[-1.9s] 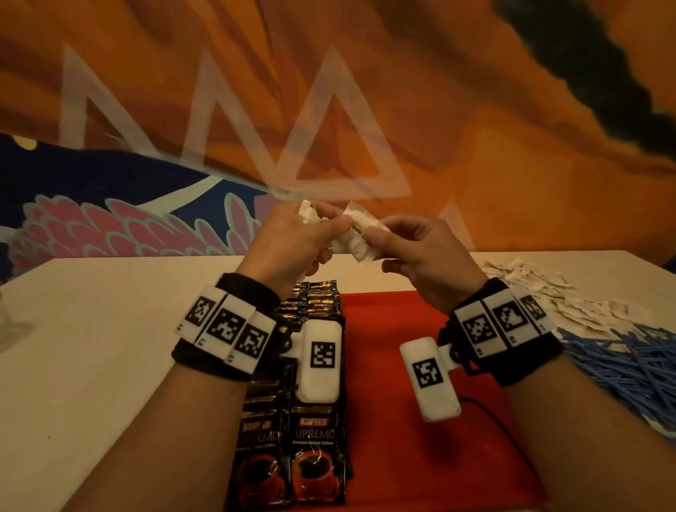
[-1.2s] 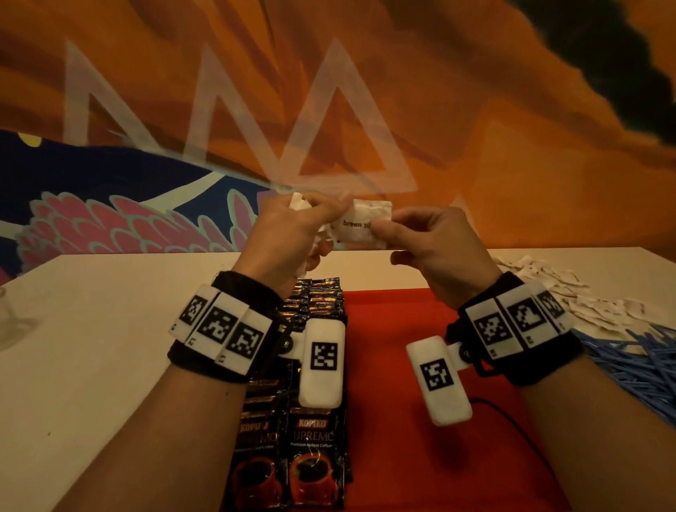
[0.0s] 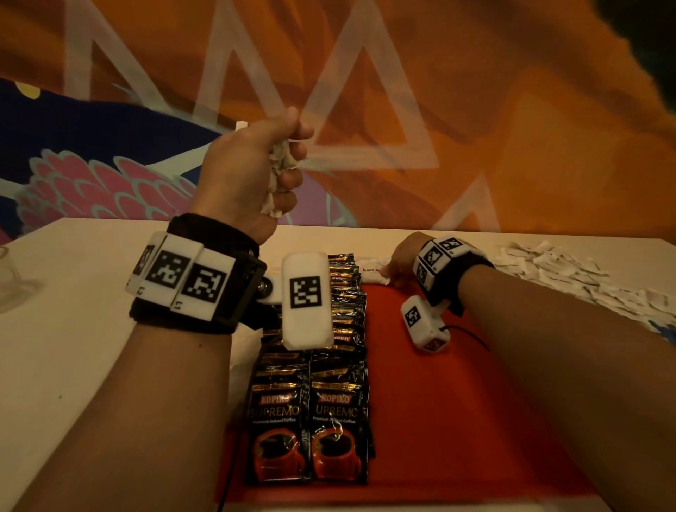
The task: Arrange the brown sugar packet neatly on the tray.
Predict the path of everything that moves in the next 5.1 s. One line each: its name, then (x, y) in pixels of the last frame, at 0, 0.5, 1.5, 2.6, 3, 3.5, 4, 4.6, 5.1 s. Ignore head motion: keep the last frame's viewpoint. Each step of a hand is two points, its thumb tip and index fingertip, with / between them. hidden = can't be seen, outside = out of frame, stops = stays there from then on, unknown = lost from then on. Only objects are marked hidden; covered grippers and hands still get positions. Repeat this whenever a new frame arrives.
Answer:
white brown sugar packet: hidden hidden hidden (408, 176) (399, 180) (409, 191) (398, 214) (404, 269) (404, 273)
handful of white sugar packets: (278, 171) (284, 173) (306, 186) (342, 176) (336, 173) (340, 176) (324, 170) (307, 159) (307, 160)
left hand: (293, 115)/(306, 135) (299, 119)/(312, 139) (320, 139)/(332, 153) (396, 180)/(386, 186) (393, 176)/(380, 181) (389, 172)/(385, 183) (370, 158)/(369, 180) (352, 147)/(352, 165) (350, 150)/(351, 165)
right hand: (376, 274)/(391, 279) (389, 270)/(395, 262) (376, 238)/(374, 232) (419, 161)/(419, 167) (397, 200)/(398, 191) (425, 171)/(420, 180) (399, 225)/(406, 232) (403, 268)/(417, 264) (407, 266)/(417, 254)

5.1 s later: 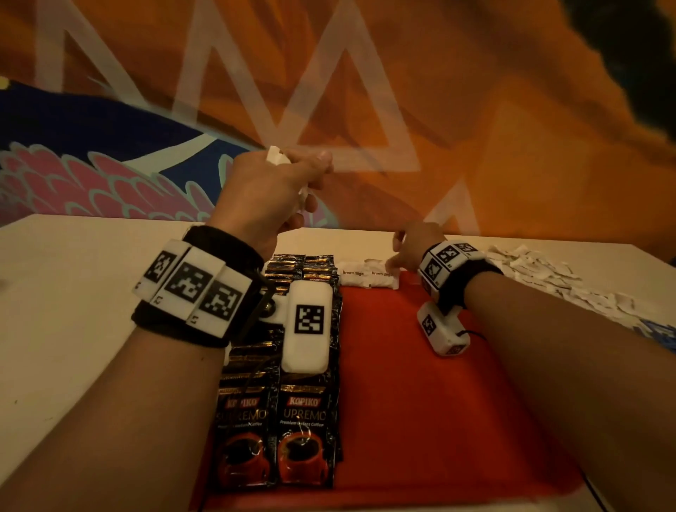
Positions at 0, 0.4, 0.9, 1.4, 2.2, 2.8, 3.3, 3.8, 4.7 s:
white brown sugar packet: hidden hidden hidden (365, 188) (375, 177) (366, 194) (370, 188) (367, 196) (359, 270)
handful of white sugar packets: (280, 159) (280, 159) (309, 190) (339, 199) (314, 173) (313, 178) (308, 173) (313, 177) (267, 153)
left hand: (324, 151)/(325, 166) (325, 151)/(324, 166) (312, 186)/(334, 166) (354, 205)/(369, 181) (353, 178)/(354, 184) (346, 183)/(353, 183) (340, 171)/(347, 181) (344, 169)/(350, 184) (304, 148)/(311, 163)
right hand: (386, 268)/(396, 256) (389, 284)/(371, 275) (359, 218)/(363, 215) (359, 198)/(365, 202) (368, 192)/(369, 180) (375, 175)/(376, 187) (357, 205)/(375, 213) (379, 183)/(376, 194) (370, 274)/(376, 264)

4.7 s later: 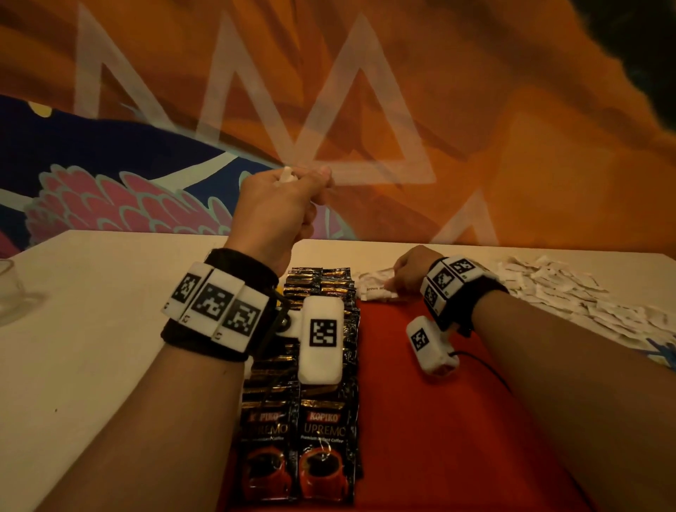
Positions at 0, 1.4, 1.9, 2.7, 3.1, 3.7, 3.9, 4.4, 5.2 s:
white brown sugar packet: (376, 284) (369, 288) (364, 297) (371, 290) stops
white brown sugar packet: hidden hidden hidden hidden (371, 207) (386, 210) (400, 191) (400, 202) (388, 223)
handful of white sugar packets: (287, 175) (288, 178) (289, 178) (320, 209) (356, 235) (350, 236) (359, 235) (345, 216) (336, 227)
left hand: (322, 170)/(330, 184) (322, 173)/(328, 187) (321, 173)/(329, 187) (327, 203)/(338, 200) (377, 206)/(379, 213) (365, 189)/(374, 196) (387, 182)/(383, 200) (389, 201)/(385, 204) (366, 187)/(373, 214)
right hand: (386, 287)/(393, 277) (377, 285)/(389, 270) (359, 300)/(358, 291) (394, 212)/(393, 208) (381, 218)/(387, 209) (391, 217)/(397, 198) (397, 209)/(405, 198) (404, 207)/(415, 200) (388, 226)/(395, 232)

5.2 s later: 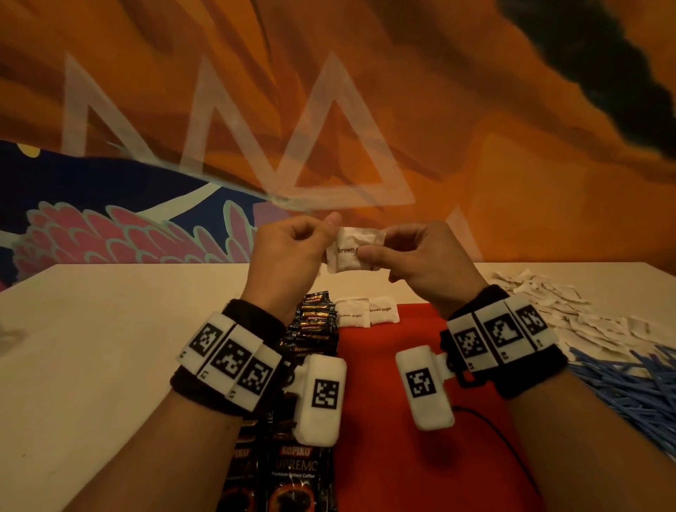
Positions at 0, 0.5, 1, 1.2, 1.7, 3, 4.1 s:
white brown sugar packet: (356, 249) (380, 302) (382, 311) stops
handful of white sugar packets: (306, 255) (301, 261) (296, 258) (293, 253) (294, 247) hidden hidden
left hand: (333, 215)/(341, 241) (308, 208)/(321, 223) (302, 205)/(314, 218) (299, 203)/(310, 217) (298, 205)/(311, 214) (346, 228)/(348, 238) (348, 229)/(348, 242)
right hand: (357, 251)/(365, 257) (381, 305)/(394, 300) (379, 313)/(402, 307) (378, 314)/(403, 301) (371, 315)/(369, 305) (376, 231)/(373, 250) (361, 250)/(358, 251)

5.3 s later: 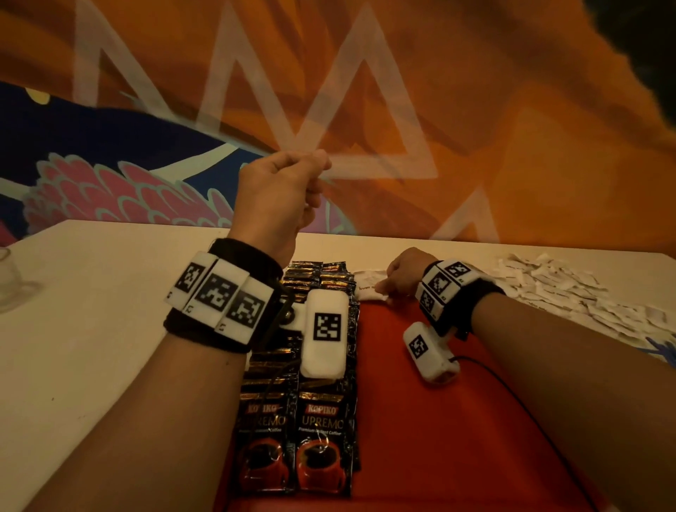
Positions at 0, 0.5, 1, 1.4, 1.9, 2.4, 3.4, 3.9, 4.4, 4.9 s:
white brown sugar packet: hidden hidden (336, 201) (392, 211) (405, 199) (415, 203) (403, 213) (406, 287) stops
left hand: (321, 156)/(329, 167) (321, 163)/(331, 169) (331, 195)/(350, 159) (377, 186)/(396, 166) (381, 226)/(382, 204) (375, 207)/(371, 201) (370, 187)/(376, 201) (345, 166)/(346, 169) (343, 164)/(344, 170) (353, 163)/(355, 168)
right hand: (373, 289)/(389, 287) (374, 294)/(367, 284) (360, 226)/(363, 233) (365, 222)/(368, 216) (387, 224)/(401, 210) (407, 195)/(413, 190) (391, 227)/(397, 228) (407, 293)/(418, 284) (401, 278)/(417, 272) (399, 278)/(399, 269)

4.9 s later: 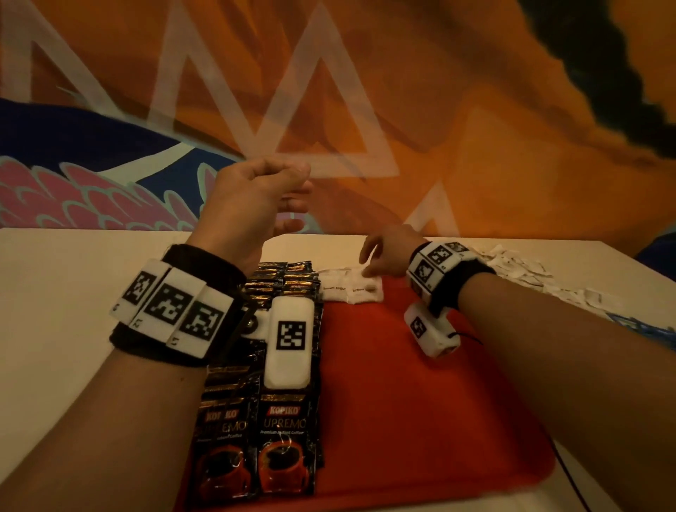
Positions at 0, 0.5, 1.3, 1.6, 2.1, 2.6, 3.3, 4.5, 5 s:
handful of white sugar packets: hidden (466, 280) (459, 277) (466, 246) (372, 189) (307, 202) (316, 198) (303, 221) (307, 227)
left hand: (307, 162)/(309, 167) (316, 155)/(322, 157) (319, 168)/(327, 168) (325, 174)/(330, 174) (317, 165)/(369, 204) (304, 173)/(319, 174) (321, 159)/(329, 168) (337, 177)/(328, 174) (342, 182)/(344, 177)
right hand: (363, 275)/(363, 266) (481, 302)/(452, 273) (469, 282)/(458, 277) (470, 246)/(461, 239) (370, 211)/(362, 189) (301, 221)/(299, 184) (301, 224)/(330, 196) (354, 183)/(348, 178) (367, 175)/(365, 173)

